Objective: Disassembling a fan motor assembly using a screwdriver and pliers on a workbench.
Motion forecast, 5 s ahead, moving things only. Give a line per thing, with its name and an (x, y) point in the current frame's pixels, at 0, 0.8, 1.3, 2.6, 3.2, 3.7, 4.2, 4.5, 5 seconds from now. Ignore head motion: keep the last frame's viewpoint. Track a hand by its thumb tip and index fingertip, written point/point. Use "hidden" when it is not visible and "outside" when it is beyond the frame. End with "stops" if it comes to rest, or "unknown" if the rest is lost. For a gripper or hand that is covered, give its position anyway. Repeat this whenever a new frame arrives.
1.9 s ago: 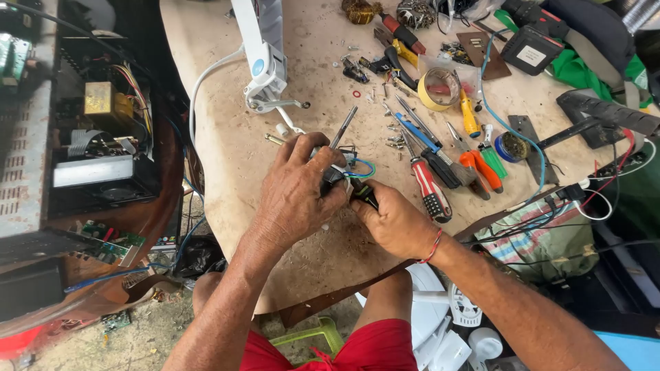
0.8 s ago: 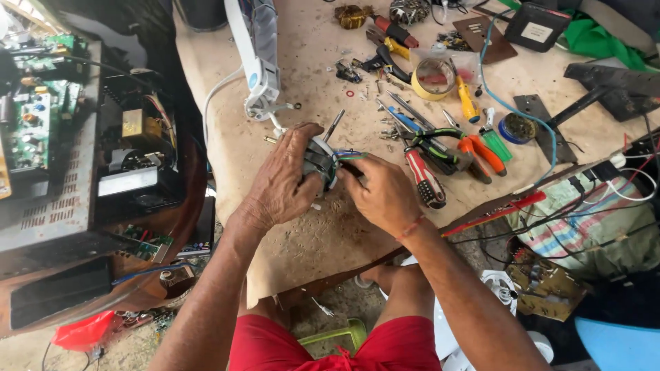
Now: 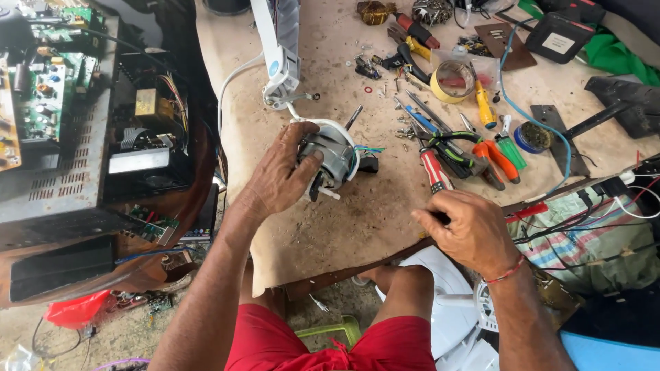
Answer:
grey metal fan motor: (329, 156) (323, 158) (332, 160) (263, 171) (249, 135) (320, 160) (312, 157) (316, 159) (320, 151)
white plastic fan neck with cable: (278, 43) (278, 43) (278, 43) (278, 43) (284, 24) (294, 30) (281, 36) stops
small black capacitor: (368, 164) (368, 164) (368, 164) (368, 164) (368, 164) (362, 167) (357, 170) (378, 167) (373, 179)
left hand: (318, 159)/(317, 130) (329, 191)/(301, 128) (355, 170)/(308, 138) (297, 197)/(286, 154) (281, 163)/(252, 99) (347, 187)/(295, 156) (342, 188)/(286, 140) (344, 190)/(292, 140) (343, 183)/(307, 131)
right hand: (418, 209)/(431, 214) (434, 182)/(445, 163) (433, 182)/(443, 167) (308, 124)/(299, 116) (312, 116)/(311, 116) (392, 125)/(381, 115) (348, 196)/(352, 154) (376, 167)/(372, 138) (365, 197)/(377, 161)

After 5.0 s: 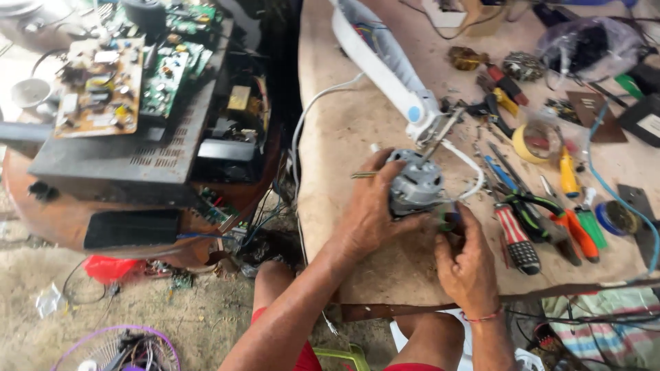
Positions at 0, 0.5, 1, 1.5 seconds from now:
grey metal fan motor: (415, 182) (395, 165) (407, 171) (429, 204)
small black capacitor: (452, 221) (436, 200) (436, 200) hidden
left hand: (431, 219)/(405, 161) (414, 186)/(379, 135) (421, 205)/(388, 139) (435, 242)/(416, 184)
right hand: (440, 237)/(459, 203) (436, 237)/(445, 201) (433, 236)/(451, 198) (433, 234)/(468, 198)

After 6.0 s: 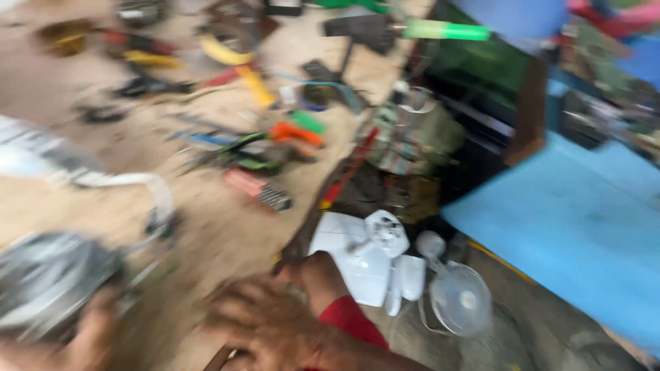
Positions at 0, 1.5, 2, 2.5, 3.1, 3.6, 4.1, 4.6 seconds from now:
grey metal fan motor: hidden (99, 289) (94, 279) (68, 281) (74, 275) (87, 275) (92, 283) (72, 282)
stars-and-stripes screwdriver: (254, 188) (254, 188) (254, 188) (254, 188) (246, 167) (256, 161) (255, 165) (248, 181)
right hand: (218, 363)/(199, 325) outside/(191, 333) outside/(194, 334) (404, 223)/(428, 192) (264, 182)/(252, 158) (283, 161)/(279, 134) (293, 163)/(288, 147) (266, 195)/(261, 179)

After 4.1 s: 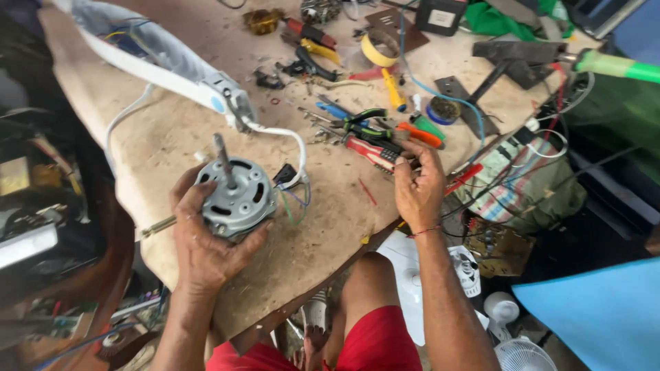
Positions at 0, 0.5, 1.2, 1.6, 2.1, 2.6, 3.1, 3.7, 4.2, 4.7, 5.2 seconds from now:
grey metal fan motor: (234, 196) (224, 189) (244, 204) (245, 194) (240, 187) (232, 185) (234, 190) (236, 201) stops
small metal wrench: hidden hidden hidden hidden hidden hidden hidden hidden hidden (640, 276) (505, 252)
left hand: (263, 230)/(207, 187) (255, 220)/(197, 180) (271, 239)/(224, 190) (273, 230)/(223, 182) (262, 229)/(230, 183) (253, 225)/(215, 180) (257, 223)/(215, 185) (264, 231)/(215, 200) (255, 231)/(206, 197) stops
right hand: (404, 159)/(403, 145) (371, 180)/(371, 165) (372, 168)/(377, 143) (371, 170)/(377, 146) (372, 172)/(378, 147) (371, 171)/(378, 146) (371, 171)/(378, 147) (371, 169)/(377, 146) (505, 230)/(519, 214) (649, 302)/(640, 256) (573, 283)/(563, 260)

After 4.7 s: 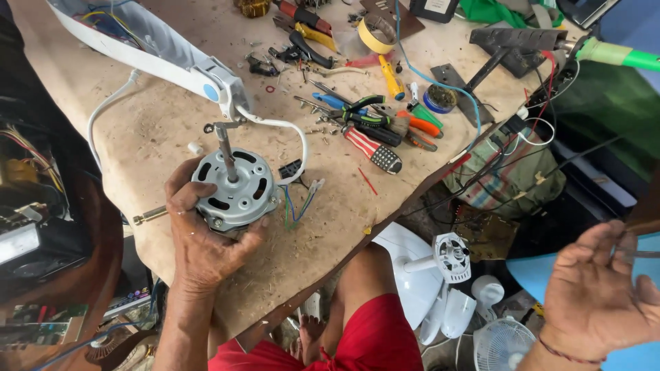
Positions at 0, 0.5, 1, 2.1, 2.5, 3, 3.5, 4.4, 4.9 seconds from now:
small metal wrench: (634, 253) (508, 234) (394, 218) (330, 219) (313, 235) (305, 232) (299, 225) (295, 217) (291, 211)
left hand: (259, 224)/(207, 190) (265, 225)/(211, 189) (272, 228)/(212, 180) (277, 229)/(218, 185) (274, 229)/(215, 184) (276, 228)/(221, 179) (272, 224)/(221, 179) (273, 222)/(216, 179) (277, 219)/(217, 180)
right hand: (644, 276)/(633, 233) (569, 262)/(559, 240) (408, 214)/(400, 211) (339, 219)/(349, 213) (317, 242)/(324, 235) (309, 244)/(302, 230) (296, 225)/(300, 211) (297, 224)/(298, 209) (296, 234)/(297, 208)

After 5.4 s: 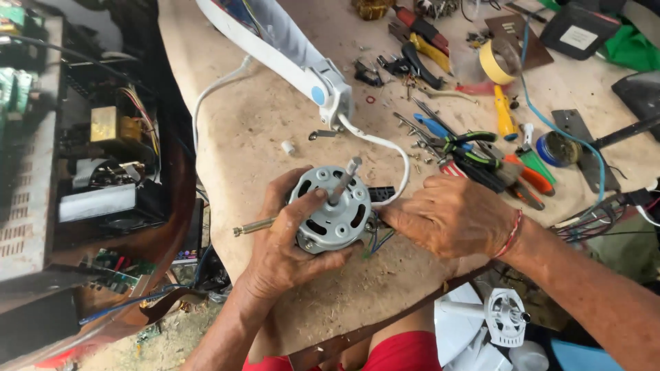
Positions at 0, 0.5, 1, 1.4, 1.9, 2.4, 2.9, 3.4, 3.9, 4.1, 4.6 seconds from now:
grey metal fan motor: (329, 208) (329, 207) (326, 208) (331, 210) (328, 198) (328, 203) (328, 203) (326, 193) (327, 197) (328, 200) (322, 198)
small metal wrench: (382, 216) (383, 243) (373, 240) (383, 244) (391, 222) (383, 244) (376, 242) (378, 210) (381, 231) (377, 229) (375, 211)
left hand: (350, 253)/(320, 192) (356, 245)/(317, 188) (353, 248)/(315, 191) (349, 260)/(323, 193) (349, 245)/(318, 177) (354, 244)/(318, 182) (353, 245)/(318, 182) (345, 251)/(323, 180) (354, 239)/(314, 177) (356, 238)/(316, 177) (344, 248)/(317, 177)
right hand: (397, 214)/(383, 212) (386, 257)/(386, 233) (375, 257)/(379, 234) (391, 257)/(382, 236) (402, 234)/(392, 214) (383, 263)/(387, 239) (376, 258)/(381, 238) (397, 204)/(389, 206) (384, 246)/(386, 226) (377, 248)/(380, 222) (389, 220)/(392, 219)

